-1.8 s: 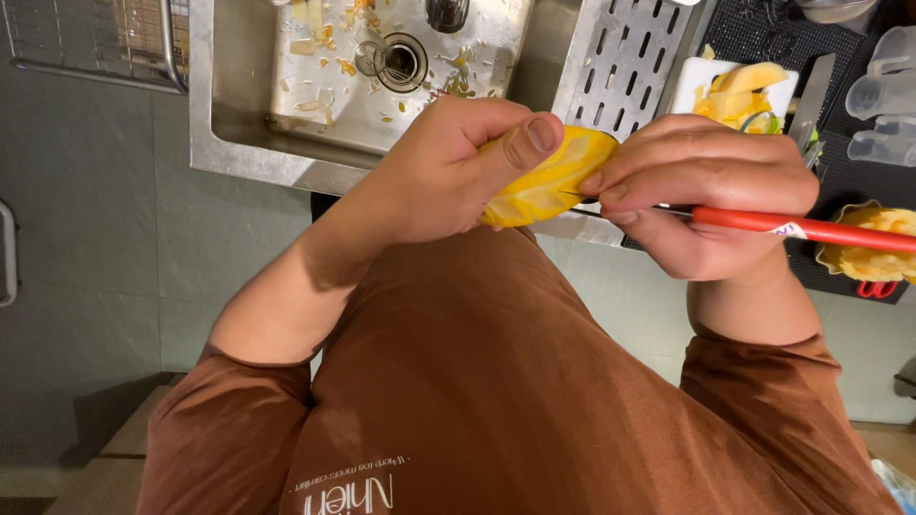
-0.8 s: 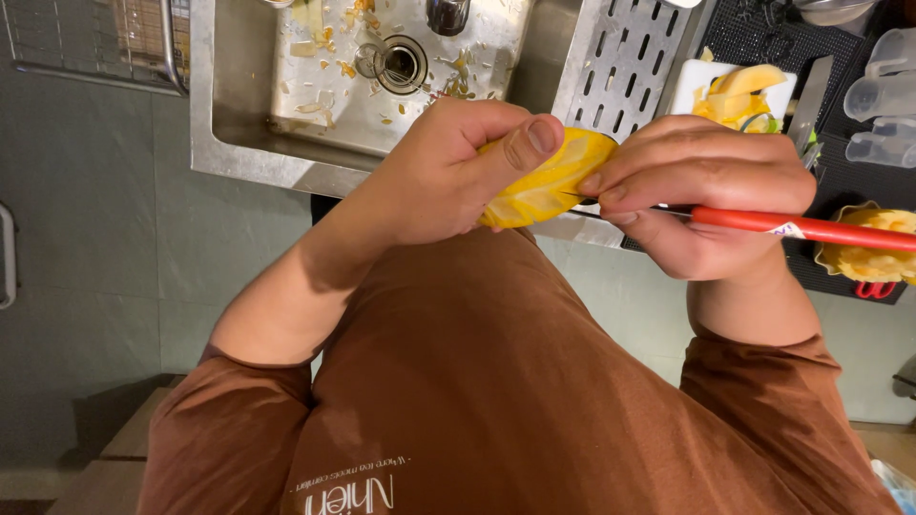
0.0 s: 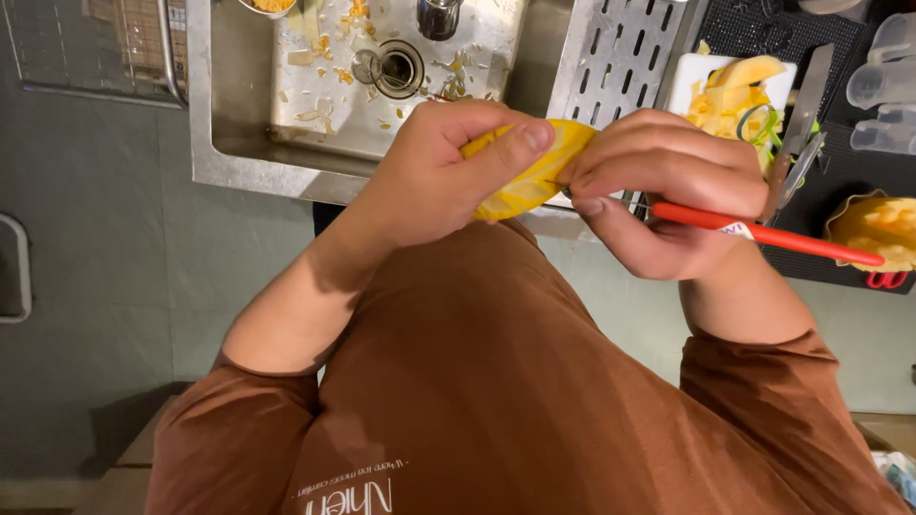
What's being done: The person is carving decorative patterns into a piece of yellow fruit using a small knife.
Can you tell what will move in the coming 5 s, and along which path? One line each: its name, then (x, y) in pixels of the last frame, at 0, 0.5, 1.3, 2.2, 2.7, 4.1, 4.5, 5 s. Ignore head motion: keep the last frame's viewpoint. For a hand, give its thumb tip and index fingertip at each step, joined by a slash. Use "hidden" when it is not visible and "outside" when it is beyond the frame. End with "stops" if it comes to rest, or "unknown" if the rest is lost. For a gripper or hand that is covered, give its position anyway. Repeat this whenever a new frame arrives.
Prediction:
leaf-shaped yellow fruit piece: (527, 169) (533, 168) (536, 159) (535, 147) (528, 146) (522, 160) stops
red-handled carving knife: (720, 223) (729, 220) (690, 220) (679, 222) (682, 224) (679, 255) (664, 259) (606, 277)
left hand: (535, 142)/(549, 153) (534, 138)/(551, 149) (521, 121)/(540, 155) (517, 103)/(537, 145) (515, 124)/(533, 124) (515, 135)/(532, 136) stops
right hand: (574, 190)/(585, 191) (598, 188)/(606, 190) (596, 188)/(597, 186) (613, 204)/(605, 188) (612, 203)/(609, 189) (593, 204)/(597, 206) (573, 198)/(582, 207) (552, 223)/(558, 212)

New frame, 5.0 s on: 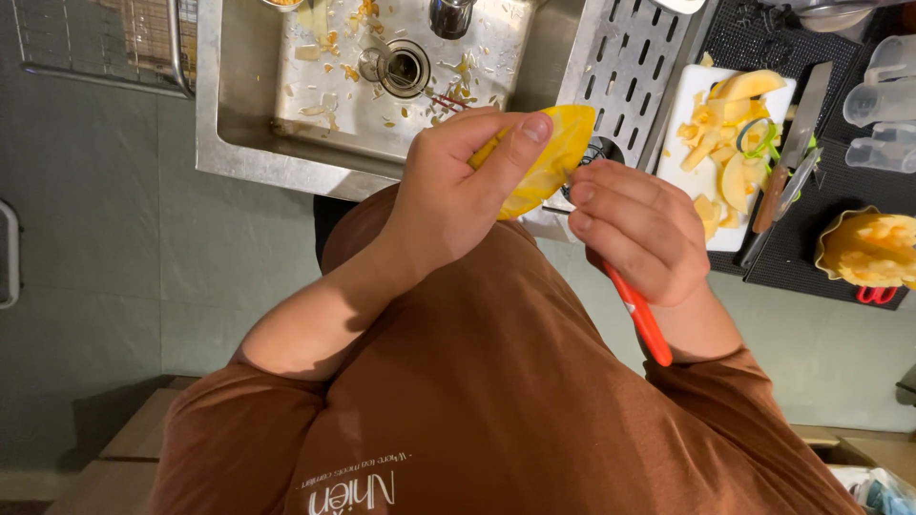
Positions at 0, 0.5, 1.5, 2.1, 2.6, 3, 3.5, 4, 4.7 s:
leaf-shaped yellow fruit piece: (540, 159) (541, 146) (538, 125) (496, 132) (528, 189) (543, 198) (543, 199) (541, 200) (537, 193)
red-handled carving knife: (620, 282) (714, 227) (626, 187) (679, 132) (788, 183) (755, 254) (743, 251) (740, 249) (734, 249)
left hand: (537, 134)/(550, 139) (514, 132)/(549, 116) (533, 170)/(535, 100) (488, 185)/(496, 91) (521, 210)/(554, 143) (539, 181)/(580, 171) (543, 188)/(574, 179) (542, 191)/(576, 177) (535, 178)/(564, 173)
right hand: (567, 225)/(573, 215) (659, 177)/(661, 159) (565, 159)/(583, 120) (642, 107)/(644, 57) (703, 174)/(689, 143) (618, 252)/(633, 206) (611, 233)/(626, 225) (608, 236)/(620, 230) (605, 227)/(619, 224)

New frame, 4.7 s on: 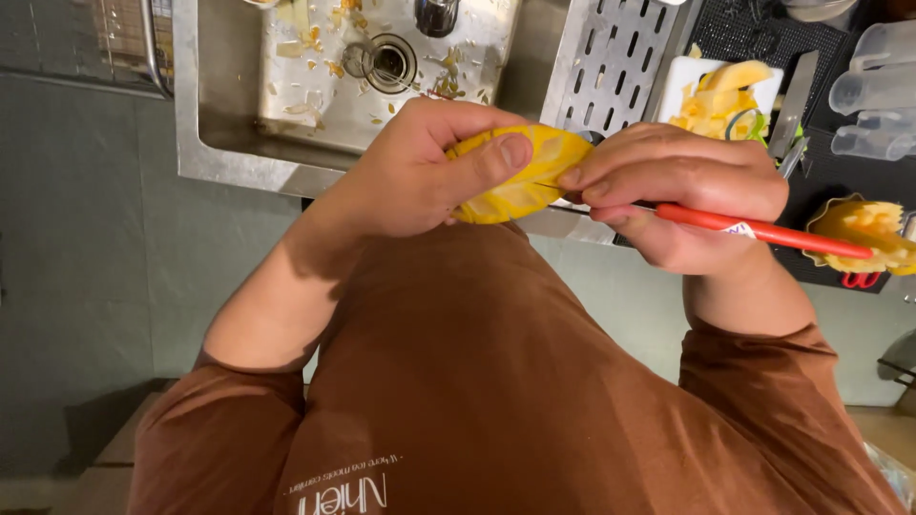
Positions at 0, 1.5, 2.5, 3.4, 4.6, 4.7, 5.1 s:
red-handled carving knife: (716, 222) (719, 242) (744, 242) (758, 233) (757, 242) (764, 241) (769, 244)
left hand: (516, 154)/(546, 152) (532, 193)/(551, 144) (524, 194)/(550, 158) (535, 204)/(557, 186) (531, 193)/(550, 162) (530, 195)/(549, 164) (528, 199)/(549, 171)
right hand: (588, 205)/(602, 202) (601, 206)/(609, 202) (602, 232)/(617, 222) (610, 242)/(628, 230) (616, 220)/(631, 221) (621, 216)/(635, 220) (620, 226)/(636, 226)

